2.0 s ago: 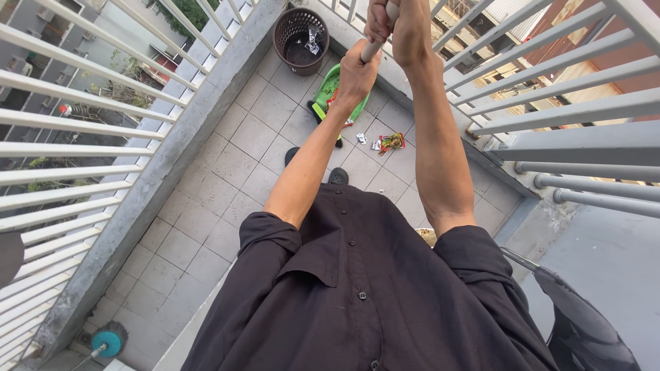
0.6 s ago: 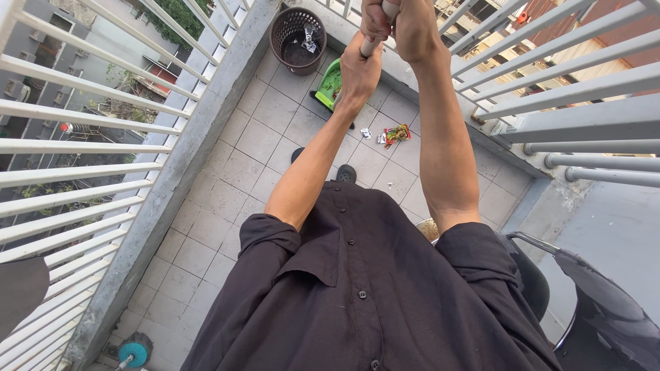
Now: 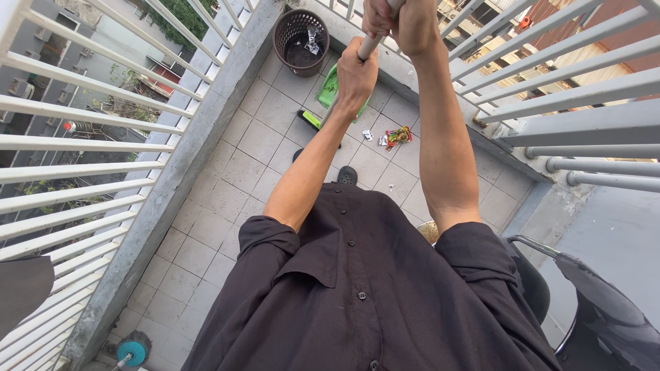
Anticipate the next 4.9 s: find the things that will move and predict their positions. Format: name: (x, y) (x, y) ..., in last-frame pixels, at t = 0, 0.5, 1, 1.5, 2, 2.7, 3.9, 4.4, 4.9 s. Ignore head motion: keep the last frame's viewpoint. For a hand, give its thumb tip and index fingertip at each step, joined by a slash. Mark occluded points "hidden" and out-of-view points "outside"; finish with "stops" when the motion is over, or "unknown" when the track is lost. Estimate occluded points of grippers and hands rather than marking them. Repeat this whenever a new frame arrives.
broom with green head and grey handle: (313, 121) (315, 117) (324, 104) (323, 99) (323, 90) (308, 78) (408, 168) (447, 204) (427, 207)
red and white snack packet: hidden hidden hidden hidden (332, 81) (353, 92) stops
left hand: (374, 44)/(372, 56) (374, 42)/(369, 54) (379, 35)/(376, 45) (383, 33)/(379, 41) (380, 30)/(380, 23) (386, 20)/(386, 5) (499, 137)/(517, 110) (534, 177)/(586, 165) (573, 218)/(569, 212)
right hand: outside/(390, 15) outside/(386, 18) outside/(383, 10) outside/(386, 6) outside/(379, 8) outside (502, 123)/(520, 113) (525, 171)/(541, 169) (492, 193)/(523, 196)

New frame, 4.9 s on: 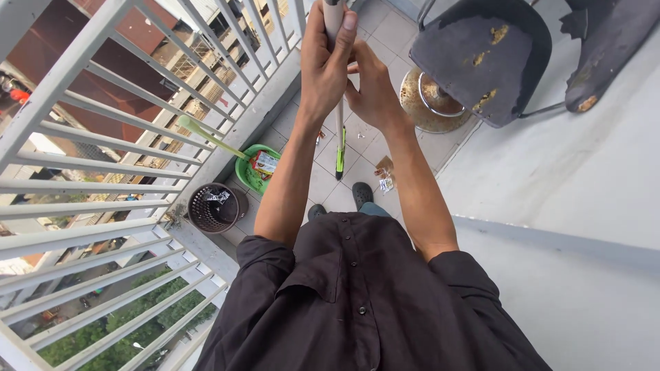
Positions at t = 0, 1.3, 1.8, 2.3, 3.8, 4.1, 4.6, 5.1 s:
broom with green head and grey handle: (341, 139) (453, 182) (484, 199) (496, 199) (439, 176) (429, 171) (423, 171) (443, 178)
yellow snack wrapper: (419, 184) (419, 184) (440, 192) (443, 194) (411, 173) (405, 169) (408, 167) (411, 166)
crumpled silver foil wrapper: (386, 184) (386, 184) (386, 184) (386, 184) (424, 186) (413, 185) (411, 189) (427, 194)
left hand: (350, 20)/(349, 18) (507, 88)/(503, 90) (577, 122)/(567, 124) (602, 133)/(589, 136) (512, 105)/(499, 108) (493, 101)/(483, 103) (495, 101)/(487, 100) (509, 102)/(501, 100)
right hand: (338, 74)/(340, 50) (447, 134)/(447, 122) (492, 154)/(493, 136) (507, 157)/(507, 148) (431, 140)/(443, 121) (417, 137)/(428, 119) (417, 136)/(424, 116) (437, 134)/(439, 117)

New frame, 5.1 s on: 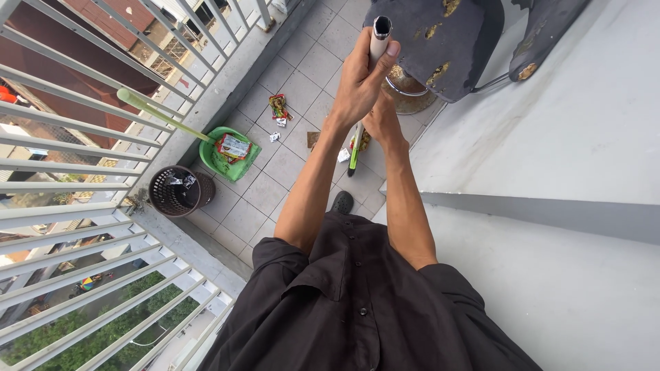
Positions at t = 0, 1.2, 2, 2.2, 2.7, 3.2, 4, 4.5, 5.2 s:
broom with green head and grey handle: (358, 139) (333, 145) (282, 145) (272, 146) (277, 145) (302, 140) (287, 157) (266, 165) (263, 162)
yellow snack wrapper: (363, 141) hidden hidden hidden hidden hidden hidden (276, 153) (275, 155)
brown cardboard scrap: (312, 139) (316, 139) (276, 142) (267, 144) (267, 147) (278, 147) (278, 155) (263, 163) (258, 167)
crumpled silver foil wrapper: (343, 156) (329, 155) (284, 155) (272, 156) (271, 158) (295, 149) hidden hidden (233, 191)
left hand: (394, 49)/(394, 50) (325, 55)/(325, 61) (246, 57)/(250, 63) (236, 60)/(241, 67) (231, 57)/(239, 61) (240, 57)/(247, 64) (240, 89)/(245, 91) (217, 93)/(221, 96) (197, 88)/(206, 90)
right hand: (359, 97)/(360, 79) (322, 100)/(321, 90) (267, 101)/(266, 91) (260, 103)/(257, 93) (259, 99)/(258, 96) (277, 99)/(279, 99) (262, 119)/(261, 118) (244, 128)/(240, 122) (246, 125)/(242, 125)

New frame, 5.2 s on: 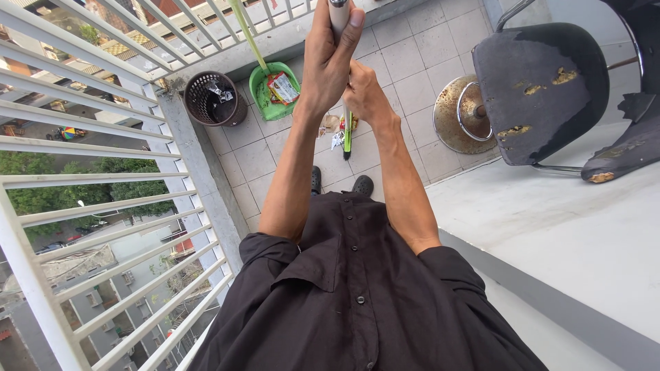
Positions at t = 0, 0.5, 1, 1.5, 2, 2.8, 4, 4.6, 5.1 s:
broom with green head and grey handle: (348, 124) (372, 126) (399, 130) (399, 134) (382, 135) (334, 123) (402, 89) (413, 73) (409, 57)
yellow snack wrapper: (353, 123) (351, 116) (359, 119) (359, 119) (359, 119) (329, 116) hidden (357, 81) hidden
brown cardboard scrap: (329, 124) (318, 124) stops
crumpled silver foil wrapper: (337, 139) (379, 136) (379, 136) (379, 136) (388, 145) (300, 124) (372, 118) stops
left hand: (356, 19)/(355, 25) (376, 21)/(375, 28) (400, 37)/(396, 46) (392, 41)/(390, 47) (380, 40)/(376, 56) (353, 29)/(346, 47) outside/(398, 7) outside outside
right hand: (344, 78)/(340, 76) (363, 77)/(362, 78) (378, 80)/(383, 82) (373, 83)/(376, 83) (360, 84)/(365, 84) (330, 81)/(333, 70) (379, 42)/(379, 27) (382, 33)/(383, 21) (368, 25)/(368, 8)

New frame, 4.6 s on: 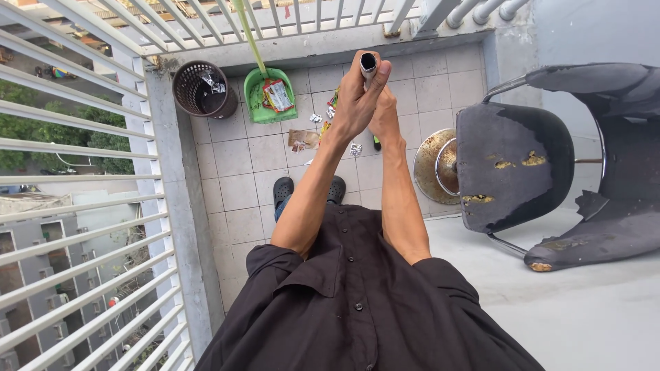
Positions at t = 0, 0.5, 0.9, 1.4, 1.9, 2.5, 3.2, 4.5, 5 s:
broom with green head and grey handle: (375, 139) (374, 123) (341, 65) (334, 72) (333, 134) (309, 149) (280, 166) (303, 139) (312, 183)
yellow snack wrapper: (327, 127) hidden hidden hidden hidden hidden (247, 148) (322, 135) (322, 135)
left hand: (386, 66)/(379, 74) (371, 48)/(367, 53) (352, 46)/(348, 48) (343, 62)/(335, 58) (320, 74)/(311, 65) (291, 85)/(286, 80) (255, 106)/(253, 100) (302, 139)/(305, 140) (321, 126)/(318, 132)
right hand: (359, 90)/(362, 79) (348, 79)/(350, 64) (337, 77)/(338, 69) (330, 82)/(334, 84) (315, 93)/(320, 97) (296, 103)/(302, 115) (277, 117)/(283, 132) (308, 136)/(313, 137) (318, 138)/(324, 139)

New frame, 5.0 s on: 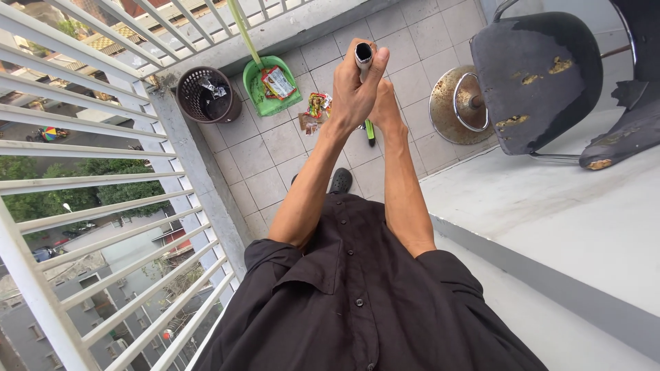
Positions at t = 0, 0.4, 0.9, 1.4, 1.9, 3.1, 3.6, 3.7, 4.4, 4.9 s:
broom with green head and grey handle: (369, 129) (364, 124) (351, 107) (343, 75) (383, 36) outside outside outside outside outside
left hand: (382, 52)/(375, 64) (393, 35)/(382, 52) outside/(372, 20) outside outside outside outside outside outside outside
right hand: (358, 88)/(362, 88) (355, 82)/(360, 80) (346, 65)/(349, 67) (345, 30)/(348, 26) (385, 1)/outside outside outside outside outside outside

